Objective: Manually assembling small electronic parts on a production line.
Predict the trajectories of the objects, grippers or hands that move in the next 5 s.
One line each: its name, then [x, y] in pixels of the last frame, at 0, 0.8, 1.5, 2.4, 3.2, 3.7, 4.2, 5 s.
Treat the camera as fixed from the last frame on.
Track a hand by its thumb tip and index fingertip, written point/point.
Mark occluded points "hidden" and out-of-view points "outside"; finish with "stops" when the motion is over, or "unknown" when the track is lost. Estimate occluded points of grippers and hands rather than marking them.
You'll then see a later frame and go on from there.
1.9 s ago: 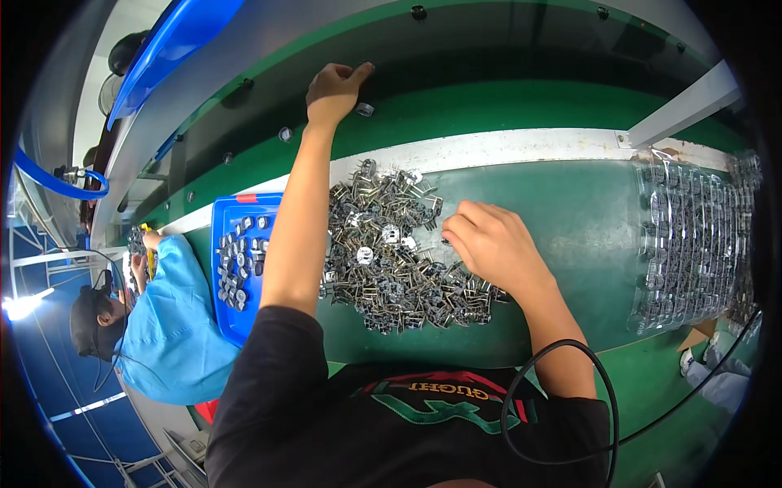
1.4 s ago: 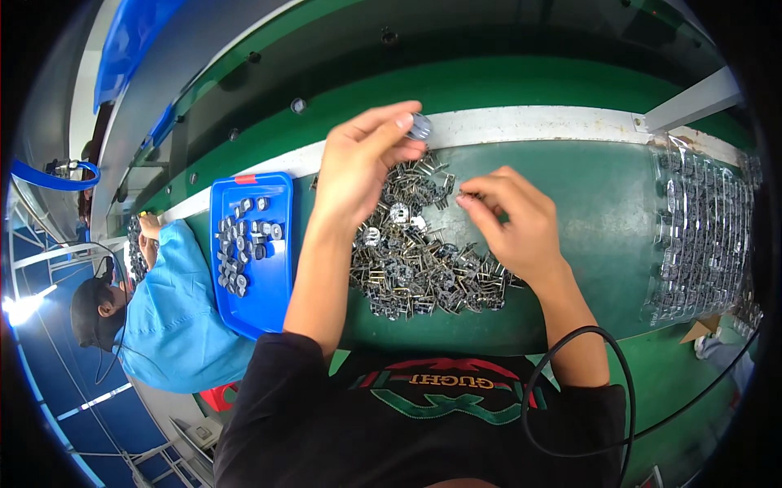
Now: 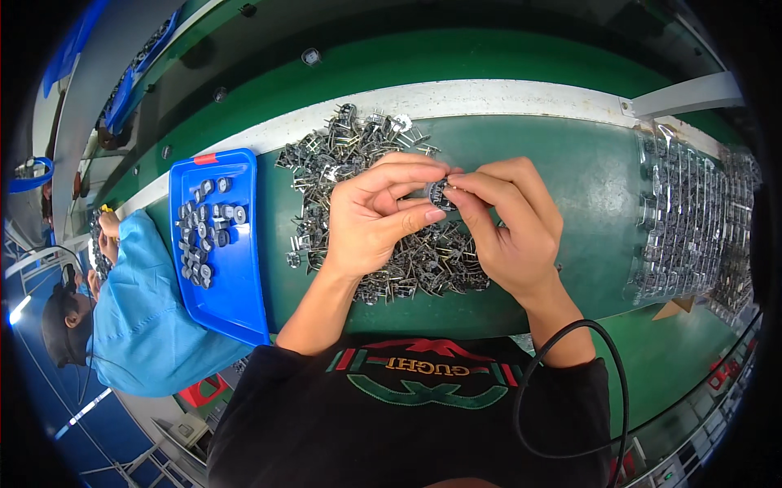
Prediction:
gray round plastic cap: [440, 194] [429, 188] [323, 30] hidden hidden [564, 23] stops
gray round plastic cap: [310, 56] [310, 56] [310, 56] [403, 42] [411, 199] [368, 133] [295, 46] [329, 29]
gray round plastic cap: [220, 94] [220, 94] [220, 94] [220, 94] [220, 94] [220, 94] [220, 94] [376, 54]
disc insert with metal pins: [446, 195] [434, 188] [323, 30] hidden hidden [424, 11] stops
disc insert with metal pins: hidden hidden hidden [497, 152] [422, 199] [369, 133] [352, 87] [329, 29]
left hand: [439, 215]/[439, 169] [432, 209]/[432, 171] [320, 32]/[319, 19] [408, 59]/[394, 32] [440, 221]/[440, 174] [373, 142]/[371, 116] [293, 42]/[290, 39] [392, 78]/[388, 48]
right hand: [451, 192]/[458, 178] [450, 193]/[441, 172] [445, 159]/[444, 139] [471, 158]/[465, 140] [447, 194]/[445, 181] [469, 170]/[449, 141] [454, 186]/[432, 167] [469, 170]/[456, 154]

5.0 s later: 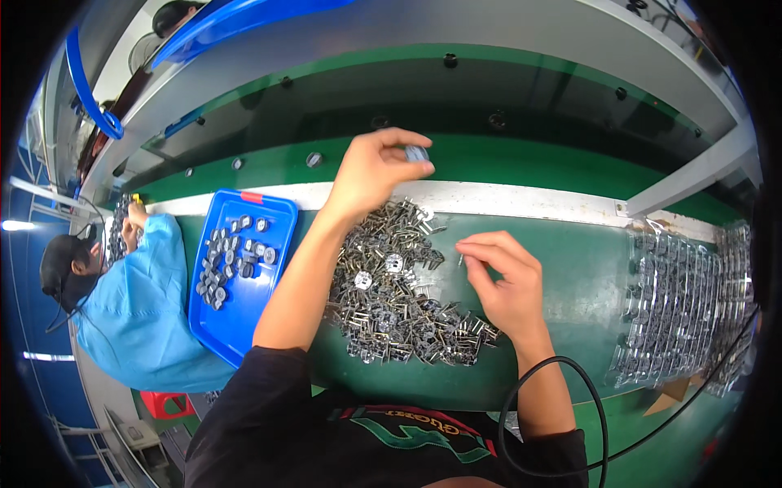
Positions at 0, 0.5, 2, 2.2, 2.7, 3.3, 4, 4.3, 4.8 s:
gray round plastic cap: [417, 154] [438, 264] [351, 134] [370, 134] [460, 139] stops
gray round plastic cap: [314, 160] [314, 160] [314, 160] [387, 158] [443, 245] [460, 245] [459, 245] [454, 251] [438, 231]
disc insert with metal pins: [462, 257] [450, 266] [351, 134] [370, 134] [460, 138] stops
disc insert with metal pins: hidden hidden hidden hidden [450, 247] [460, 248] [470, 244] [458, 254] [439, 231]
left hand: [423, 173]/[425, 147] [447, 288]/[450, 255] [347, 126]/[339, 121] [388, 158]/[374, 144] [434, 262]/[446, 230] [445, 269]/[455, 231] [441, 264]/[449, 226] [444, 273]/[456, 235] [432, 237]/[440, 215]
right hand: [472, 259]/[463, 244] [465, 269]/[470, 253] [447, 253]/[439, 241] [453, 251]/[448, 242] [463, 245]/[464, 231] [470, 256]/[470, 244] [482, 247]/[486, 237] [472, 259]/[471, 244] [459, 262]/[455, 238]

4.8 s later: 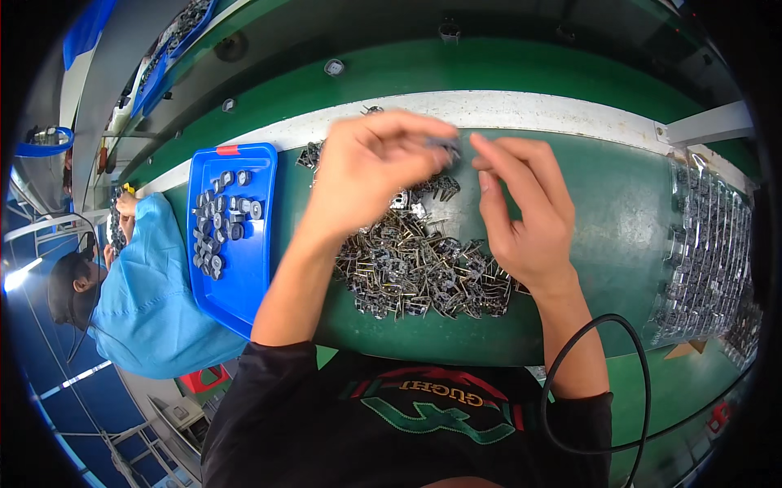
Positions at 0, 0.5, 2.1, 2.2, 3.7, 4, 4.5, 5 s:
gray round plastic cap: [442, 151] [332, 32] [400, 20] stops
gray round plastic cap: [334, 67] [334, 67] [442, 173] [442, 165] [422, 10] stops
gray round plastic cap: [229, 105] [229, 105] [229, 105] [229, 105] [440, 166] [458, 198] [453, 200] [339, 66]
disc insert with metal pins: [448, 151] hidden [400, 20] stops
disc insert with metal pins: hidden [444, 186] [454, 180] [451, 168] [422, 10] stops
disc insert with metal pins: hidden hidden hidden hidden [468, 196] [465, 199] [461, 200] [339, 64]
left hand: [441, 159]/[449, 131] [330, 30]/[327, 27] [438, 180]/[443, 149] [426, 164]/[431, 137] [448, 191]/[448, 139] [467, 222]/[466, 174] [459, 225]/[468, 175] [333, 64]/[331, 56]
right hand: [480, 190]/[473, 159] [472, 205]/[453, 187] [481, 189]/[473, 168] [486, 187]/[475, 164] [474, 195]/[484, 181] [480, 194]/[484, 182] [474, 202]/[475, 189] [457, 233]/[437, 215]

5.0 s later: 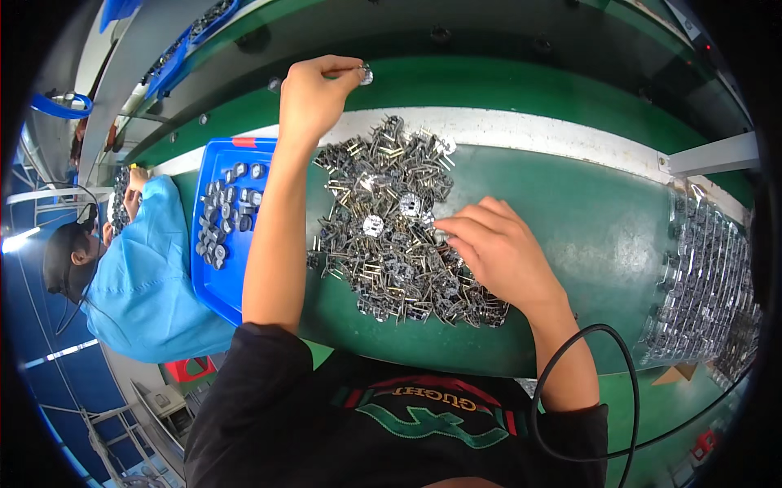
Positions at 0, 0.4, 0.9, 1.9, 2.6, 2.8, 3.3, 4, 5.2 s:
gray round plastic cap: [364, 74] [351, 44] stops
gray round plastic cap: [274, 84] [290, 75] [304, 68] [477, 192] [478, 209] [476, 206] [359, 57] [365, 52] [365, 52]
gray round plastic cap: [203, 120] [203, 120] [203, 120] [203, 120] [203, 120] [203, 120] [203, 120] hidden [481, 199]
disc insert with metal pins: [364, 73] [351, 43] stops
disc insert with metal pins: hidden hidden [466, 201] [502, 209] [484, 213] [481, 208] [359, 57] [365, 52] [365, 52]
disc insert with metal pins: hidden hidden hidden hidden hidden hidden hidden [457, 227] [485, 212]
left hand: [359, 72]/[357, 64] [328, 39]/[321, 44] [312, 72]/[305, 59] [473, 211]/[485, 173] [481, 229]/[483, 184] [473, 229]/[480, 189] [353, 60]/[348, 54] [284, 91]/[281, 83] [464, 214]/[474, 181]
right hand: [462, 244]/[445, 225] [477, 231]/[462, 216] [471, 218]/[472, 208] [506, 202]/[515, 188] [495, 207]/[502, 198] [496, 211]/[498, 193] [467, 247]/[445, 224] [466, 232]/[463, 223] [495, 212]/[500, 199]

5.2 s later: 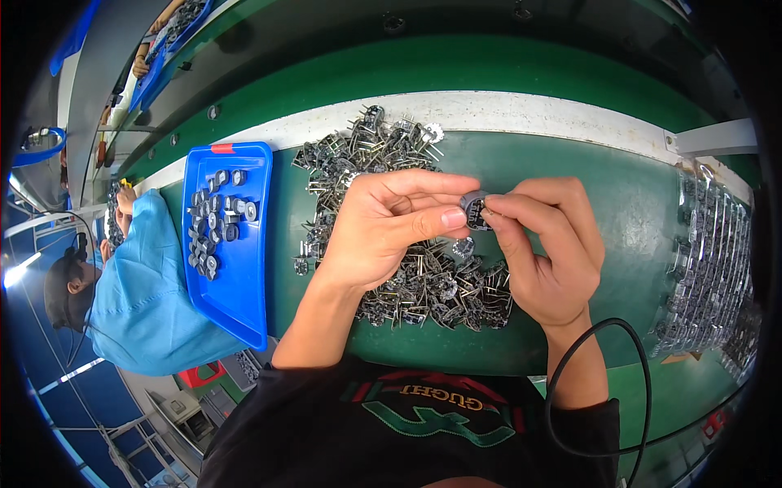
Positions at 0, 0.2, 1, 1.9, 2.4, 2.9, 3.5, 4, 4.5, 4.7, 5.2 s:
gray round plastic cap: [473, 206] [472, 207] [310, 52] [337, 32] stops
gray round plastic cap: [214, 112] [214, 112] [214, 112] [260, 80] [465, 202] [466, 214] [446, 134] [289, 37] [322, 27] stops
gray round plastic cap: [175, 139] [175, 139] [175, 139] [175, 139] [175, 139] [175, 139] [175, 139] [175, 139] [232, 150] [269, 158] [412, 199]
disc insert with metal pins: [480, 213] [479, 215] [311, 52] [337, 32] stops
disc insert with metal pins: [463, 246] [463, 246] [456, 247] [469, 219] [486, 209] [473, 216] [438, 130] [294, 36] [322, 27] stops
disc insert with metal pins: hidden hidden hidden hidden hidden hidden hidden hidden [448, 260] [440, 253] [463, 223]
left hand: [457, 213]/[467, 174] [459, 212]/[469, 178] [304, 52]/[300, 49] [300, 93]/[291, 68] [466, 231]/[458, 169] [472, 245]/[457, 189] [377, 108]/[377, 92] [308, 37]/[301, 37] [252, 95]/[247, 88] [254, 87]/[257, 83] [446, 220]/[443, 169]
right hand: [492, 210]/[497, 197] [489, 210]/[493, 197] [465, 246]/[462, 239] [482, 211]/[485, 207] [499, 204]/[510, 194] [484, 211]/[496, 203] [462, 240]/[450, 220] [454, 244]/[444, 232] [457, 240]/[467, 239] [460, 236]/[467, 236] [479, 227]/[485, 203]

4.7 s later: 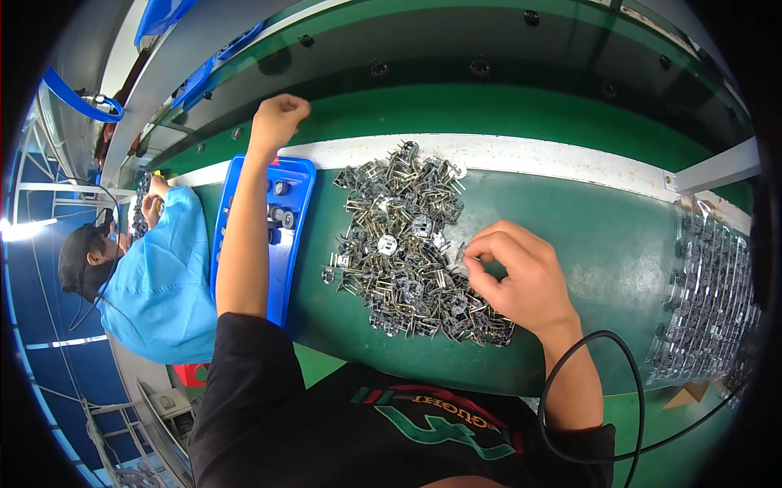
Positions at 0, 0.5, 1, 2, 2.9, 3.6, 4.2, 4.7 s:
gray round plastic cap: [341, 163] [447, 213] [460, 234] [477, 233] [398, 132] [384, 64] stops
gray round plastic cap: [237, 133] [237, 133] [237, 133] [237, 133] [237, 133] [237, 133] [414, 162] [482, 231]
disc insert with metal pins: [462, 256] [481, 232] [464, 232] [491, 229] [401, 132] [384, 64] stops
disc insert with metal pins: hidden hidden hidden hidden [466, 255] [472, 249] [478, 243] [486, 237]
left hand: [309, 106]/[311, 103] [467, 243]/[469, 200] [475, 269]/[483, 223] [472, 270]/[483, 222] [386, 131]/[390, 112] [327, 78]/[318, 76] [413, 178]/[416, 132] [484, 258]/[487, 207]
right hand: [477, 258]/[484, 257] [494, 249]/[500, 228] [486, 248]/[491, 234] [500, 252]/[507, 234] [483, 255]/[492, 243] [477, 259]/[484, 259] [488, 244]/[494, 237] [495, 236]/[501, 229]

